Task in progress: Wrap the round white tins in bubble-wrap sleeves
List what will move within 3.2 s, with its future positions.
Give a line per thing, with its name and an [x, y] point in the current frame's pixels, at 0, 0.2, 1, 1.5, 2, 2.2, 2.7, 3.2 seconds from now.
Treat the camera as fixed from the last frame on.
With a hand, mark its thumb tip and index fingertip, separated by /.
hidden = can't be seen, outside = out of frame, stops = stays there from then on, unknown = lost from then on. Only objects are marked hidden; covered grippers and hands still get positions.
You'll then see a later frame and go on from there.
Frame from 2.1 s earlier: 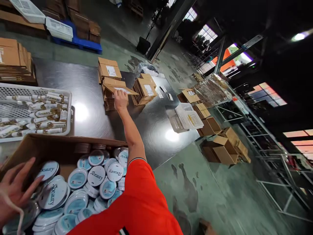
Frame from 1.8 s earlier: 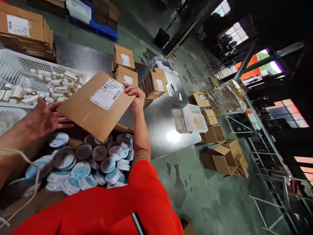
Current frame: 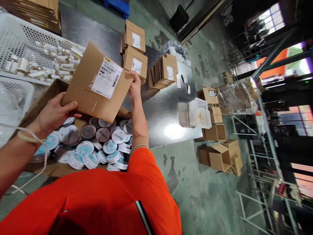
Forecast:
right hand: [123, 74]/[127, 75] [125, 73]/[127, 76] [124, 81]/[129, 77] [126, 77]/[128, 78] [125, 76]/[128, 78] [125, 78]/[128, 79] [127, 76]/[127, 80] [125, 78]/[127, 79]

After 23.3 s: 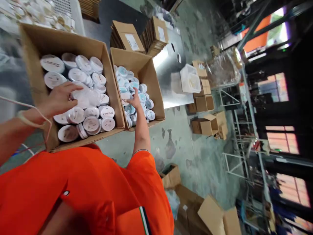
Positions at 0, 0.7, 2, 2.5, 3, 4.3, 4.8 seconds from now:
clear bubble-wrap sleeve: [86, 98] [80, 91] hidden hidden hidden [95, 92] [95, 92]
clear bubble-wrap sleeve: hidden hidden outside [8, 101] [79, 93] [76, 91] [76, 94]
left hand: [77, 99]/[81, 90] [73, 99]/[78, 81] outside outside/[12, 92] [82, 89]/[72, 79] [76, 106]/[81, 100] [67, 90]/[74, 88]

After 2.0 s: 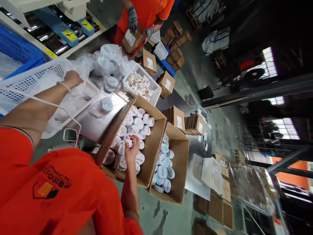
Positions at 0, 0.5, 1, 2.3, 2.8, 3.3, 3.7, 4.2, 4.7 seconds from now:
clear bubble-wrap sleeve: [82, 69] [118, 130] [140, 140] [137, 134] [138, 138] [144, 137] [139, 134] [134, 104] [130, 93]
round white tin: hidden hidden hidden hidden [169, 155] [147, 135] [139, 122] [130, 108] [128, 95]
left hand: [91, 76]/[82, 75] [119, 133]/[120, 125] [145, 140]/[144, 131] [131, 143]/[133, 139] [137, 134]/[138, 133] unknown
right hand: [127, 140]/[128, 137] [139, 127]/[140, 122] [144, 135]/[142, 141] unknown

